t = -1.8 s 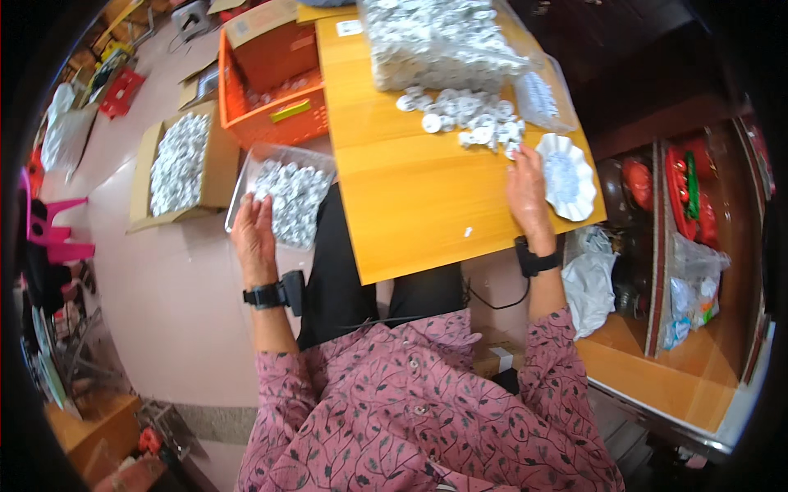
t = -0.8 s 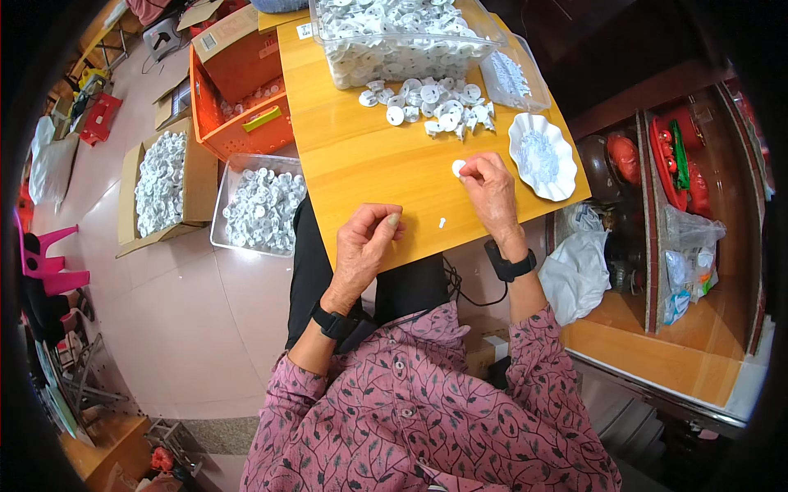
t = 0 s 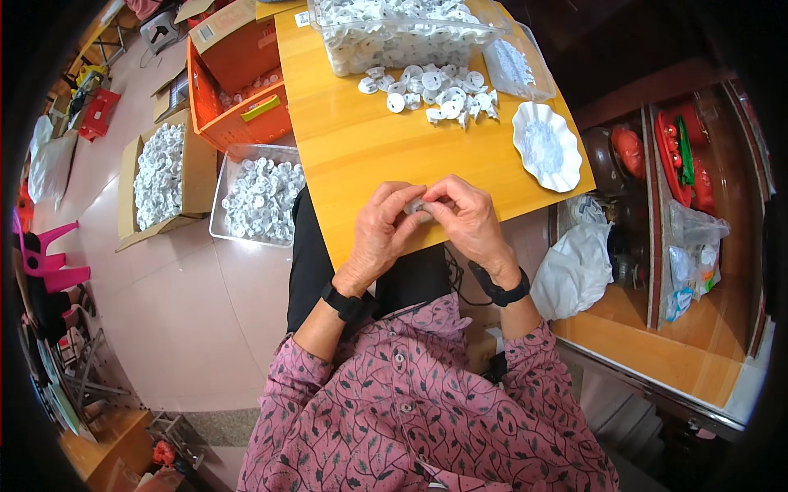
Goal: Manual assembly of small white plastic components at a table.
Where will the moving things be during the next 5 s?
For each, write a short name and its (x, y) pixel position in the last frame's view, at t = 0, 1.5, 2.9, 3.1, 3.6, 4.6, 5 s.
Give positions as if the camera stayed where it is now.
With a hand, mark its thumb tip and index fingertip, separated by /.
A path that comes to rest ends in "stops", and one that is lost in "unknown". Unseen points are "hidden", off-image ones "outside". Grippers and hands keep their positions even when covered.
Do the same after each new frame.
round white plastic disc: (416, 205) (412, 211) (401, 205) (403, 206) (400, 207) (408, 210) (409, 209)
small white plastic pin: hidden (451, 218) (425, 216) (416, 210) (418, 211) (424, 207) (424, 209)
left hand: (420, 214)/(420, 191) (402, 209)/(409, 191) (389, 200)/(404, 192) (387, 200)/(401, 193) (380, 200)/(396, 193) (392, 206)/(412, 189) (390, 210)/(410, 194)
right hand: (433, 202)/(433, 197) (454, 222)/(449, 215) (435, 219)/(440, 207) (425, 214)/(436, 200) (422, 216)/(434, 201) (423, 214)/(435, 199) (428, 214)/(441, 199)

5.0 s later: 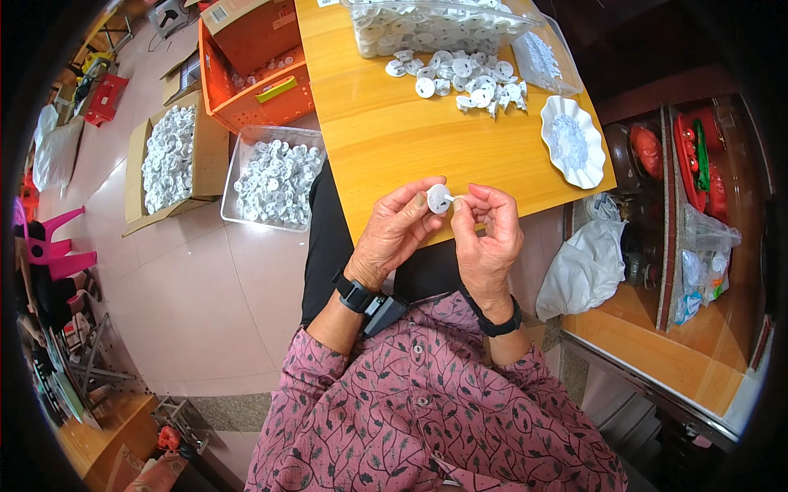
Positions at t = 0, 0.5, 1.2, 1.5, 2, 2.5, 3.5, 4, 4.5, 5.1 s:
left hand: (420, 198)/(440, 182) (421, 199)/(439, 179) (428, 201)/(443, 181) (435, 203)/(446, 183) (426, 200)/(441, 180) (427, 200)/(442, 182) (310, 167)/(319, 156) (412, 177)/(415, 164) stops
right hand: (459, 204)/(473, 189) (456, 205)/(468, 193) (456, 205)/(464, 194) (456, 204)/(463, 194) (456, 207)/(461, 203) (452, 203)/(457, 203) (568, 176)/(570, 164) (569, 161)/(567, 146) (558, 157)/(554, 139) (542, 161)/(548, 130)

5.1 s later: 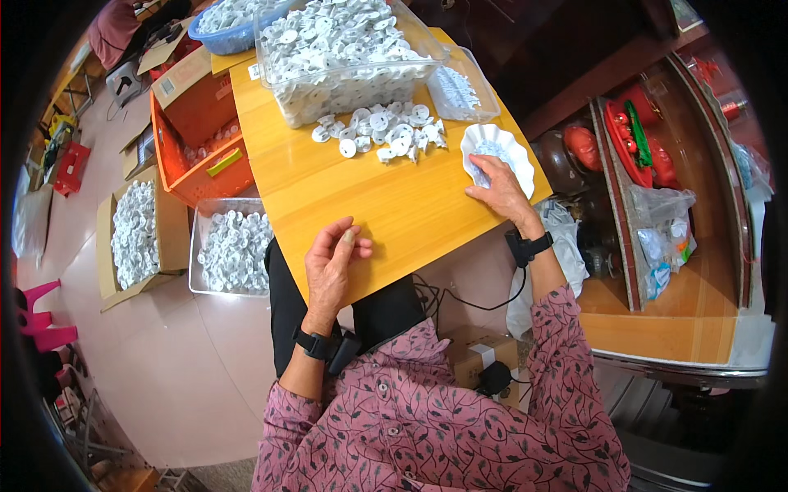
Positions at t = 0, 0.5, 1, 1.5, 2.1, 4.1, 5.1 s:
bunch of small white plastic pins: hidden (479, 179) (475, 177) (475, 178) (418, 213) (408, 223) (408, 223)
right hand: (470, 189)/(472, 159) (472, 187)/(472, 170) (473, 181)/(474, 173) (476, 172)/(478, 169) (427, 205)/(424, 201) (442, 211)/(438, 204) (430, 234)/(429, 230)

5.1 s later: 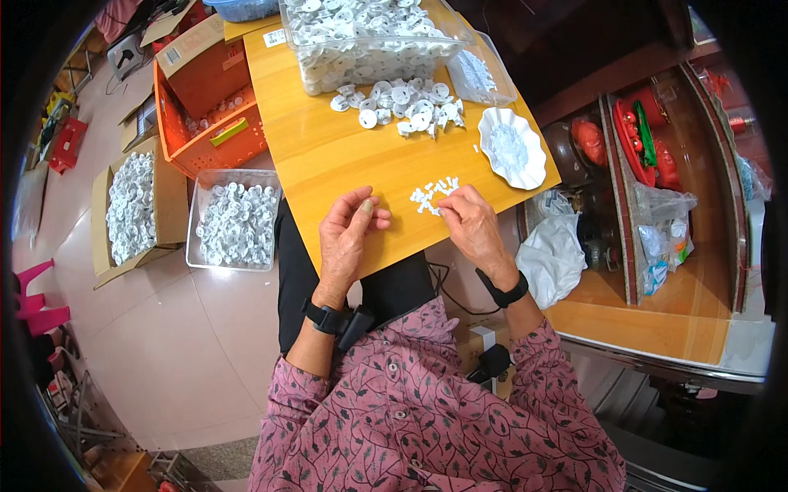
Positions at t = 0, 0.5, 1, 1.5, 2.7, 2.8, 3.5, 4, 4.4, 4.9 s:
round white plastic disc: hidden hidden (402, 144) (381, 201) (385, 209) stops
right hand: (446, 211)/(445, 207) (436, 176)/(434, 172) (413, 147)/(415, 147) (401, 212)/(400, 208) (459, 227)/(459, 219) (462, 224)/(461, 216) (464, 232)/(462, 223) (464, 230)/(460, 216) (456, 240)/(457, 224) (448, 244)/(446, 227)

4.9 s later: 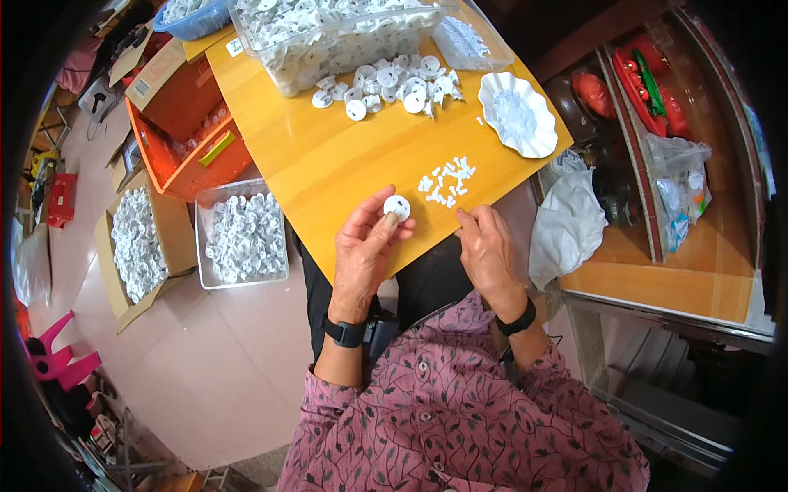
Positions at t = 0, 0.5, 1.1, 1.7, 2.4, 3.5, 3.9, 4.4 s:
round white plastic disc: (396, 208) (401, 213) (401, 213) (397, 214) (402, 216) (407, 219) stops
small white plastic pin: (459, 210) (446, 213) (427, 218) (425, 222) (416, 221) hidden hidden hidden
left hand: (392, 216)/(392, 191) (393, 225)/(395, 192) (388, 222)/(392, 191) (378, 219)/(388, 192) (396, 229)/(395, 191) (402, 233)/(406, 198) (409, 236)/(411, 201) (414, 238)/(413, 203)
right hand: (466, 231)/(462, 213) (458, 235)/(458, 232) (431, 223)/(428, 211) (432, 224)/(431, 217) (422, 225)/(420, 218) (421, 221)/(426, 214) stops

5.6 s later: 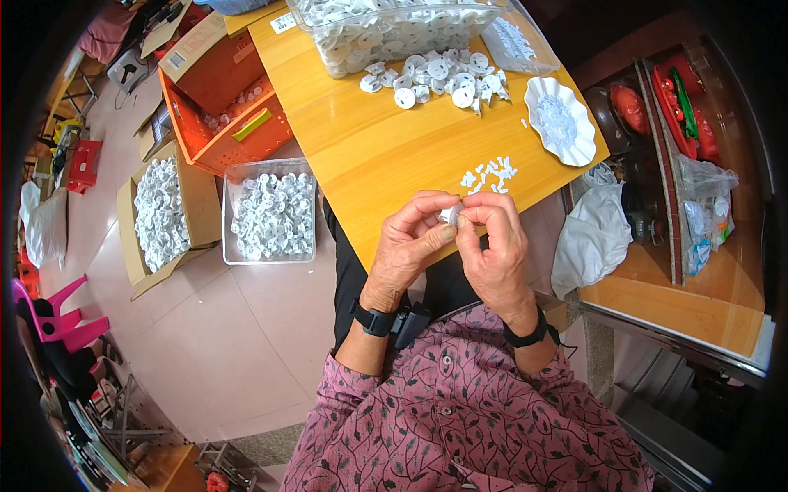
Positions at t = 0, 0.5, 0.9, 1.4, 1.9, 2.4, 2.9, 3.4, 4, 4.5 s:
round white plastic disc: (451, 214) (451, 213) (451, 212) (451, 212) (449, 209) (447, 212) (262, 201) hidden hidden hidden
left hand: (453, 232)/(453, 201) (451, 228)/(453, 199) (449, 227)/(452, 198) (447, 224)/(451, 195) (444, 220)/(450, 192) (439, 219)/(447, 192) (256, 215)/(252, 201) (356, 201)/(354, 187) (447, 212)/(448, 201) (446, 215)/(448, 203)
right hand: (465, 220)/(473, 213) (467, 220)/(472, 213) (466, 219)/(471, 214) (469, 219)/(472, 212) (469, 222)/(463, 208) (470, 222)/(465, 209) (522, 221)/(519, 210) (501, 224)/(501, 204) (502, 230)/(499, 207) (489, 237)/(491, 232)

